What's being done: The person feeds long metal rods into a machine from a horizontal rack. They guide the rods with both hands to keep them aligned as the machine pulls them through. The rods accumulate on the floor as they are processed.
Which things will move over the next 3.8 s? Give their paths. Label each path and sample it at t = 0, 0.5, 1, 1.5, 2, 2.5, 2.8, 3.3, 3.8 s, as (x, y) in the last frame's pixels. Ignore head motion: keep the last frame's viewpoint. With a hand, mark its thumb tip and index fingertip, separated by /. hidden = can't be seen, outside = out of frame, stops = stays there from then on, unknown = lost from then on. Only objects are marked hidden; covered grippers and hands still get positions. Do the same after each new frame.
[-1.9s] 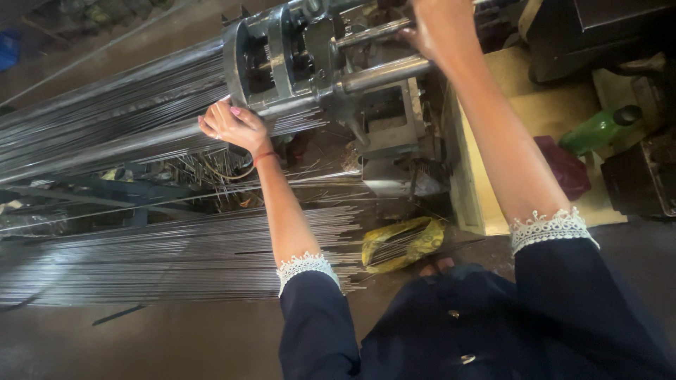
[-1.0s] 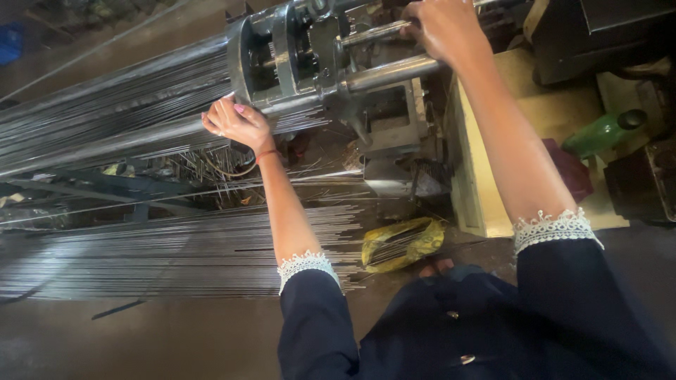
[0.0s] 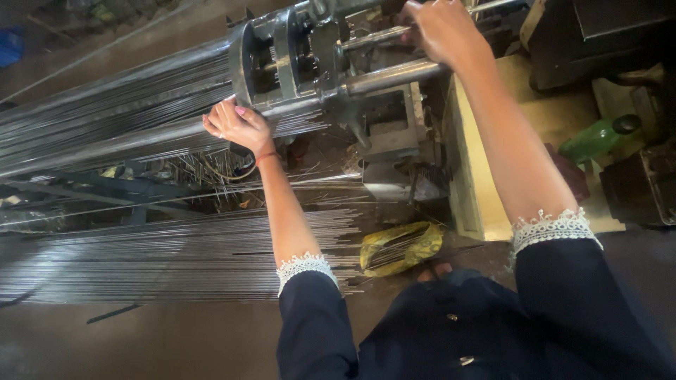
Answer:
right hand: (406, 35)/(407, 17) (415, 32)/(413, 10) (401, 33)/(408, 24) (427, 19)/(408, 1) (405, 37)/(409, 8) (408, 33)/(414, 21) (406, 36)/(411, 33) (405, 35)/(413, 33) (398, 36)/(429, 36)

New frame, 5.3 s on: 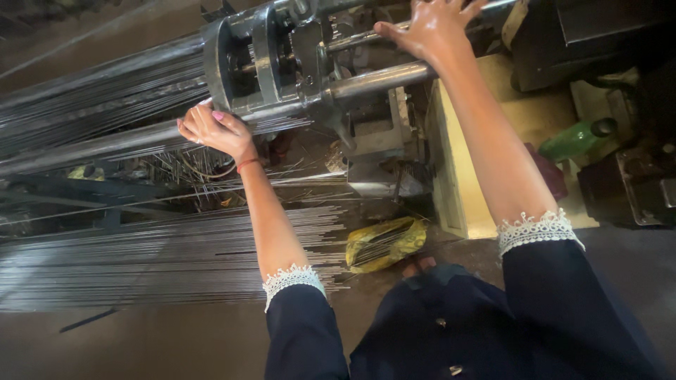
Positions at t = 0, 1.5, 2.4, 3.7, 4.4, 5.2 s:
right hand: (376, 30)/outside (372, 27)/(423, 12) (380, 1)/(420, 3) outside outside outside

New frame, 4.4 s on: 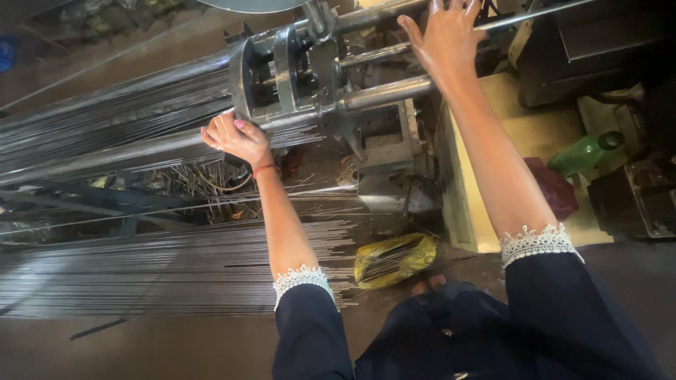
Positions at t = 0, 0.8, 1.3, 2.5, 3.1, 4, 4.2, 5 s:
right hand: (399, 21)/outside (404, 23)/outside (397, 31)/outside (402, 22)/(435, 8) (417, 34)/(441, 31) (411, 35)/(434, 33) stops

